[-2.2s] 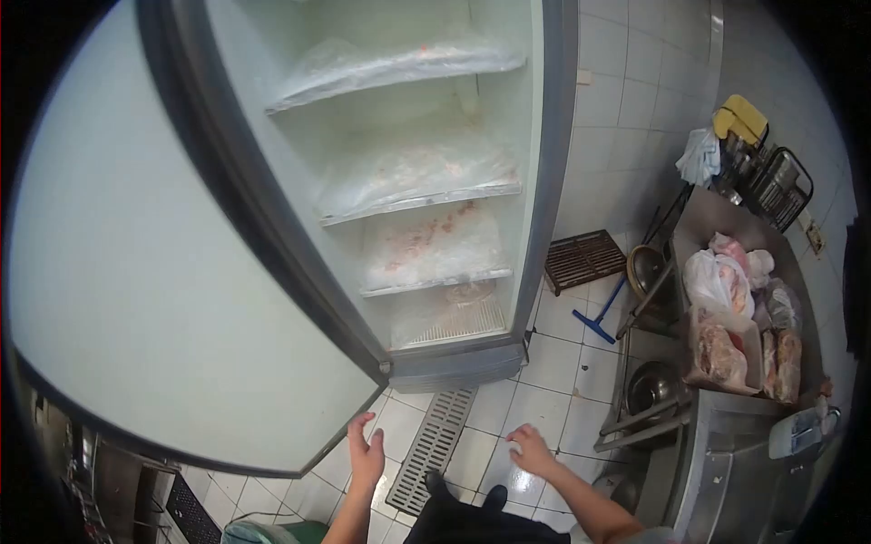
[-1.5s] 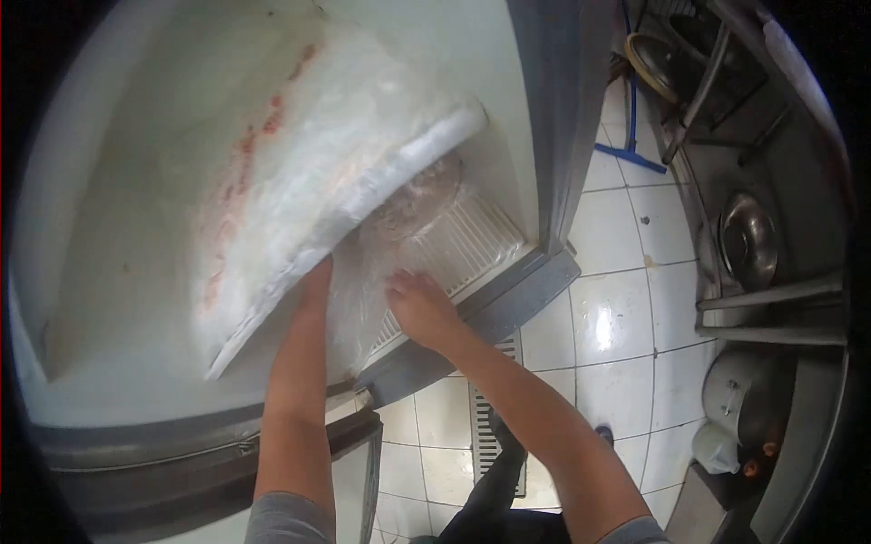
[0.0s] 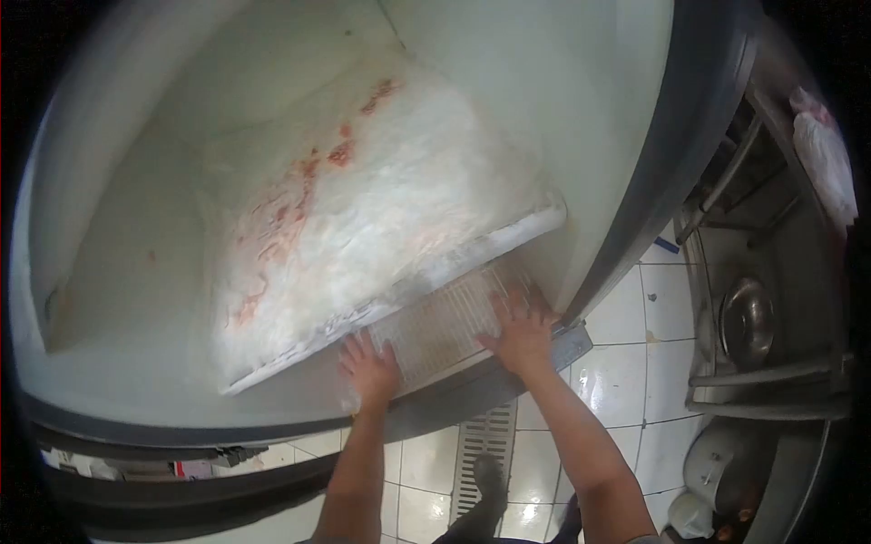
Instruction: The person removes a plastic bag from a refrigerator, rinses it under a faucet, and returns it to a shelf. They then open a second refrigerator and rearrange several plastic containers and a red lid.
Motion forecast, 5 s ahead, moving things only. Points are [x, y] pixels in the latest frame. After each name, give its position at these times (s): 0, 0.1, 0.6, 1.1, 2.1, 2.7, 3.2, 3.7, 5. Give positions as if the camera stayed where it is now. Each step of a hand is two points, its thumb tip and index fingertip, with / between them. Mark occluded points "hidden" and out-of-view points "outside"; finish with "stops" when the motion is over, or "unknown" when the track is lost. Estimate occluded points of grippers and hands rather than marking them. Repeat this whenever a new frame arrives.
clear plastic liner with red stains: [374, 218] [374, 218] [347, 252] [341, 265] [412, 181] [426, 178] [491, 221] [520, 239] hidden
clear plastic sheet: [442, 326] [441, 327] [342, 425] [342, 425] [342, 425] [342, 425] hidden hidden hidden
left hand: [387, 347]/[361, 331] [379, 355]/[357, 335] [240, 384]/[248, 384] [217, 357]/[225, 365] [56, 174]/[75, 214] [240, 288]/[293, 278] [200, 274]/[361, 252] [340, 230]/[397, 199] unknown
right hand: [483, 337]/[495, 294] [498, 344]/[510, 303] [496, 228]/[530, 236] [500, 173]/[528, 184] [549, 188]/[554, 165] [408, 254]/[452, 253] [608, 501]/[644, 429] [653, 525]/[691, 453] unknown

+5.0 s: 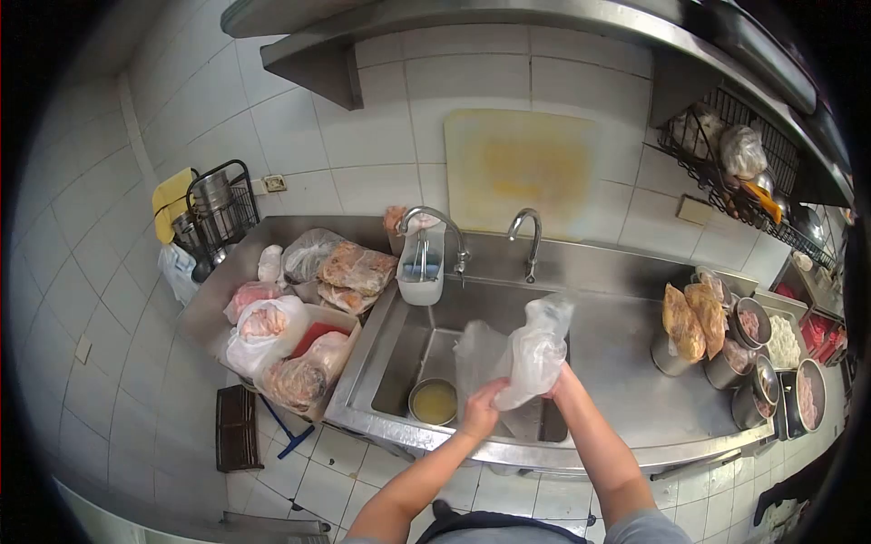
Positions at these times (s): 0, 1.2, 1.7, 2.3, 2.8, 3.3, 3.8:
clear plastic liner with red stains: [524, 360] [527, 351] [503, 346] [512, 351] [479, 340] [495, 361] [504, 351]
left hand: [501, 401]/[506, 381] [497, 296]/[507, 287] [500, 317]/[503, 312] [486, 341]/[492, 317] [492, 313]/[503, 304] [495, 344]/[484, 308] [497, 337]/[497, 324]
right hand: [533, 338]/[511, 343] [533, 336]/[531, 320] [488, 295]/[486, 290] [515, 324]/[517, 315] [491, 334]/[501, 328] [503, 311]/[494, 324] [500, 315]/[507, 332]

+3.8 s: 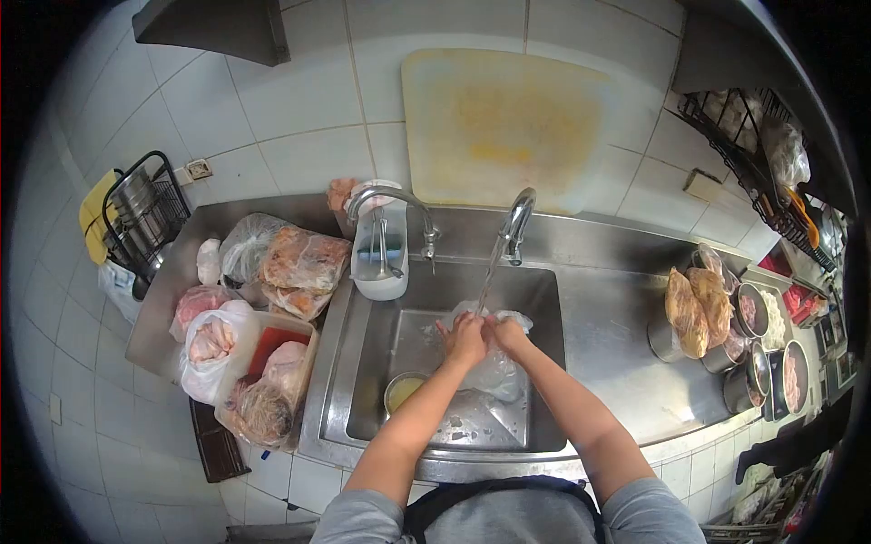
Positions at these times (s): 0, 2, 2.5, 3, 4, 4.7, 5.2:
clear plastic liner with red stains: [493, 356] [487, 370] [485, 369] [499, 366] [504, 355] [514, 345] [511, 332]
left hand: [483, 339]/[480, 322] [458, 350]/[465, 340] [458, 339]/[456, 328] [470, 333]/[476, 329] [445, 330]/[442, 318] [503, 319]/[499, 300] [438, 325]/[439, 320]
right hand: [486, 315]/[493, 331] [476, 344]/[485, 347] [495, 357]/[505, 362] [515, 350]/[521, 353] [476, 315]/[469, 305] [511, 298]/[513, 294] [555, 278]/[564, 265]

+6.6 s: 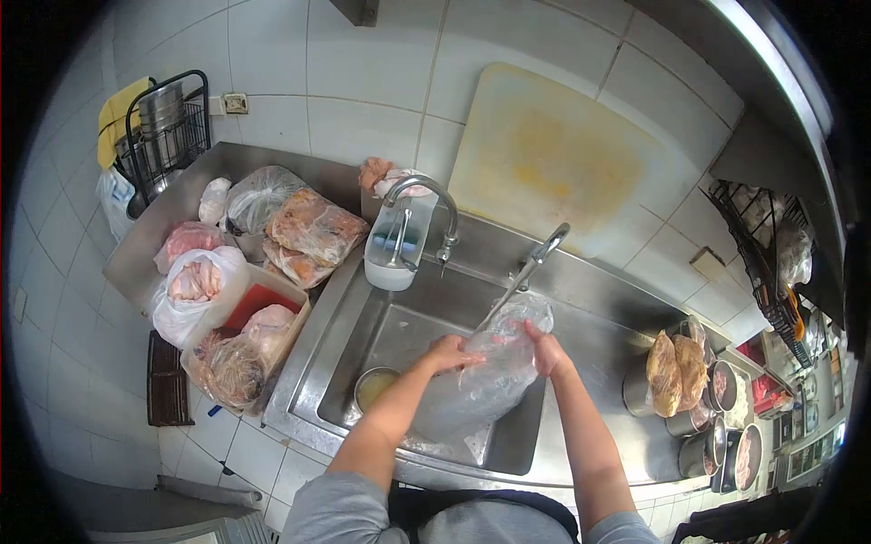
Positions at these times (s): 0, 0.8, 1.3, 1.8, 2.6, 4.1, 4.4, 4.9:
clear plastic liner with red stains: [483, 374] [478, 370] [479, 370] [465, 367] [484, 352] hidden hidden hidden
left hand: [482, 362]/[472, 356] [446, 355]/[442, 322] [457, 355]/[448, 347] [448, 343]/[437, 288] [452, 308]/[443, 294] [373, 327]/[370, 321] [366, 363]/[365, 356] [349, 356]/[346, 346]
right hand: [527, 319]/[506, 321] [522, 312]/[509, 313] [517, 315]/[501, 320] [471, 323]/[474, 318] [551, 348]/[556, 338] [603, 351]/[606, 346] [579, 367]/[586, 365] [598, 343]/[600, 344]

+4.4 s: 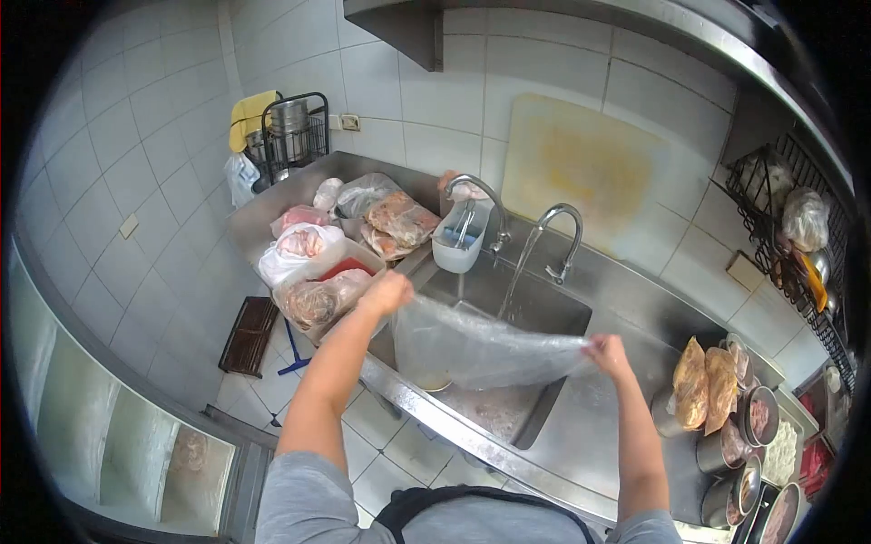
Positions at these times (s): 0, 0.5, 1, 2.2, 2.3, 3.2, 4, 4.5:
clear plastic liner with red stains: [132, 469] [132, 469] [274, 403] [147, 465] [143, 459] [162, 468] [133, 451] [133, 451]
clear plastic liner with meat specks: [75, 428] [75, 428] [75, 428] [75, 428] [75, 428] [75, 428] [76, 433] [59, 420]
left hand: [406, 291]/[407, 287] [389, 267]/[390, 262] [181, 400]/[182, 383] [113, 493]/[112, 495] [113, 483]/[110, 486] [141, 473]/[138, 475] [97, 484]/[90, 494] [73, 435]/[66, 424]
right hand: [590, 345]/[597, 344] [603, 316]/[606, 319] [460, 252]/[465, 249] [137, 407]/[139, 403] [132, 402]/[135, 399] [143, 438]/[140, 428] [101, 406]/[99, 392] [65, 428]/[60, 403]

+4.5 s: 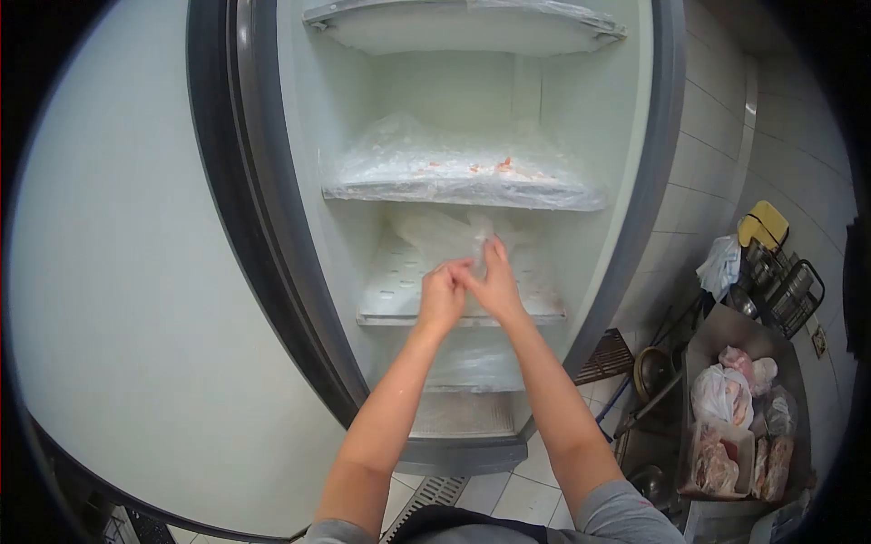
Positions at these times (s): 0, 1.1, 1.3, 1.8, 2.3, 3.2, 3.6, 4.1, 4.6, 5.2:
clear plastic liner with meat specks: [456, 242] [729, 527] outside hidden hidden hidden hidden hidden hidden hidden
left hand: [456, 280]/[461, 260] [652, 497]/[666, 476] outside/[722, 533] unknown

